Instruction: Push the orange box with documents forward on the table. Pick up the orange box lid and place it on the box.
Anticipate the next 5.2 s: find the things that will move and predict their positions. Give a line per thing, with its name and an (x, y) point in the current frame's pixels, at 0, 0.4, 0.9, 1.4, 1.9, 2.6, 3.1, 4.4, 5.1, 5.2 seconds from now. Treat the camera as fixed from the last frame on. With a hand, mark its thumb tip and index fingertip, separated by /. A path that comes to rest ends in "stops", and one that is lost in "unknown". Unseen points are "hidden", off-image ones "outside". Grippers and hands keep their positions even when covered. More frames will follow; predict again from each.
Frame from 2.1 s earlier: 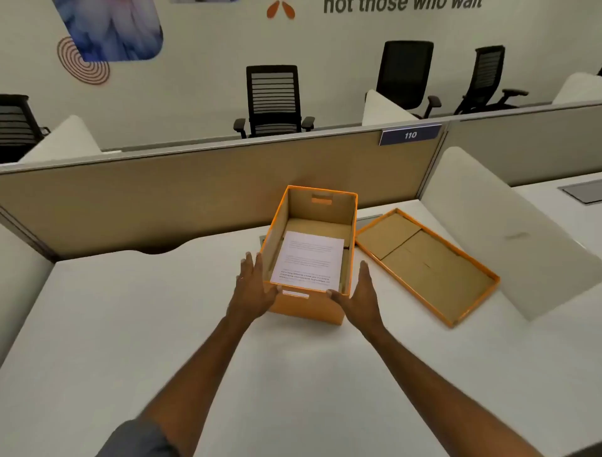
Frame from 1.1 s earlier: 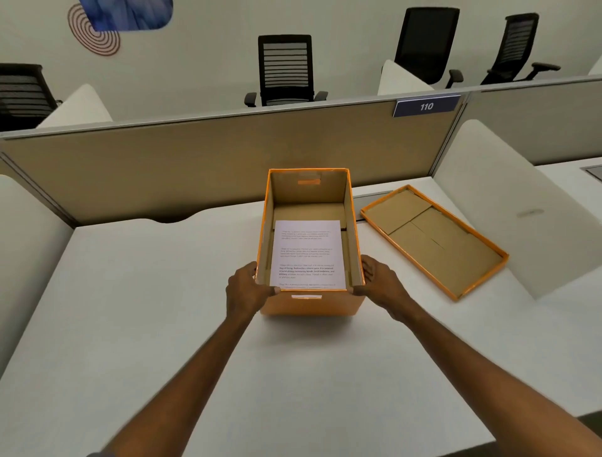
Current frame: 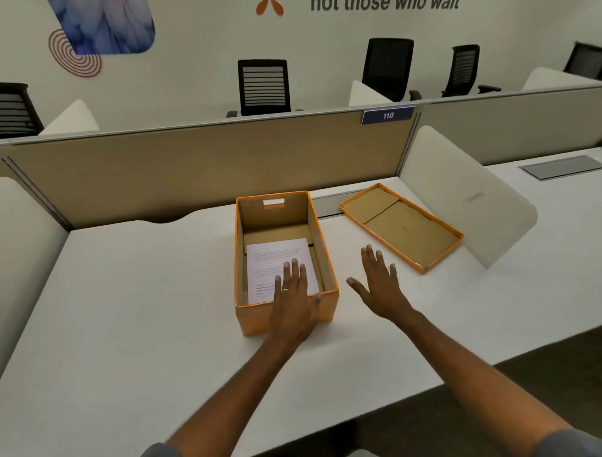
orange box lid: (402, 226) (402, 226) (402, 226) (402, 226) (397, 237) (398, 235) (389, 210) (295, 182) (285, 232) (284, 239)
left hand: (323, 289)/(304, 259) (401, 268)/(386, 242) (438, 269)/(421, 252) (432, 284)/(419, 268) (407, 276)/(379, 265) (408, 279)/(383, 256) (381, 259)/(359, 235) (299, 205)/(243, 190) (257, 285)/(229, 281) (259, 294)/(231, 289)
right hand: (353, 278)/(368, 249) (415, 261)/(429, 235) (443, 268)/(443, 249) (446, 282)/(436, 264) (448, 267)/(452, 252) (454, 266)/(449, 252) (457, 242)/(456, 229) (316, 236)/(314, 232) (322, 264)/(329, 239) (321, 268)/(330, 243)

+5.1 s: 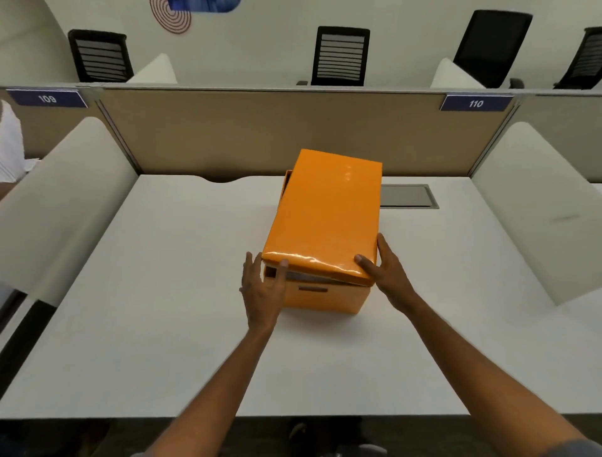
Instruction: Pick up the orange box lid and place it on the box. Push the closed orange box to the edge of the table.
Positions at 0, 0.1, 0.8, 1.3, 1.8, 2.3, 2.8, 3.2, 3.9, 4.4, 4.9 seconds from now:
orange box lid: (327, 214) (324, 221) (320, 223) (319, 223) (318, 225) (318, 229) (315, 242) (313, 247) (320, 229) stops
left hand: (286, 262)/(261, 252) (287, 271)/(262, 259) (272, 270)/(258, 268) (272, 268)/(264, 270) (276, 271)/(257, 257) (296, 260)/(269, 237) (303, 182)/(276, 167) (302, 195)/(280, 175) (287, 269)/(274, 256) (284, 279)/(276, 269) (283, 283)/(273, 273)
right hand: (357, 256)/(372, 231) (356, 260)/(372, 236) (351, 263)/(369, 243) (350, 262)/(369, 243) (351, 265)/(367, 244) (336, 255)/(352, 226) (333, 194)/(349, 169) (332, 199)/(346, 173) (364, 272)/(371, 262) (358, 285)/(360, 283) (357, 287)/(359, 280)

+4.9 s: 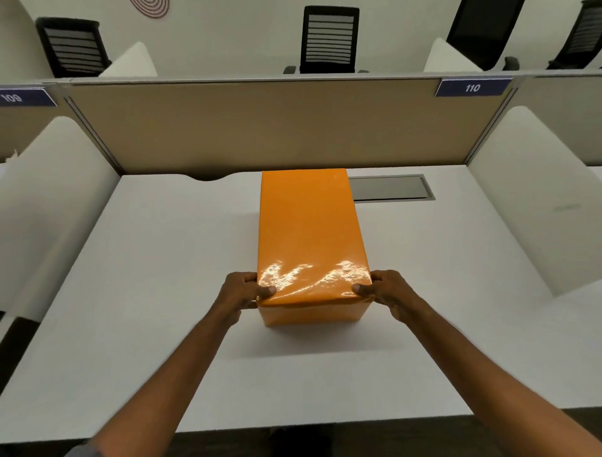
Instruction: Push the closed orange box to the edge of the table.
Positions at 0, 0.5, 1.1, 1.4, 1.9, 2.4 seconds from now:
orange cardboard box with documents: (311, 266) (264, 247) (141, 212) (127, 210) stops
orange box lid: (310, 234) (252, 215) (113, 175) (97, 172) (91, 171) (92, 170)
left hand: (275, 291)/(265, 279) (220, 279)/(207, 268) (64, 236)/(68, 225) (45, 227)/(48, 221) (66, 214)/(66, 199) (71, 209)/(66, 199)
right hand: (353, 290)/(355, 283) (301, 262)/(309, 251) (149, 230)/(163, 222) (131, 225)/(143, 222) (115, 212)/(127, 189) (99, 225)/(116, 199)

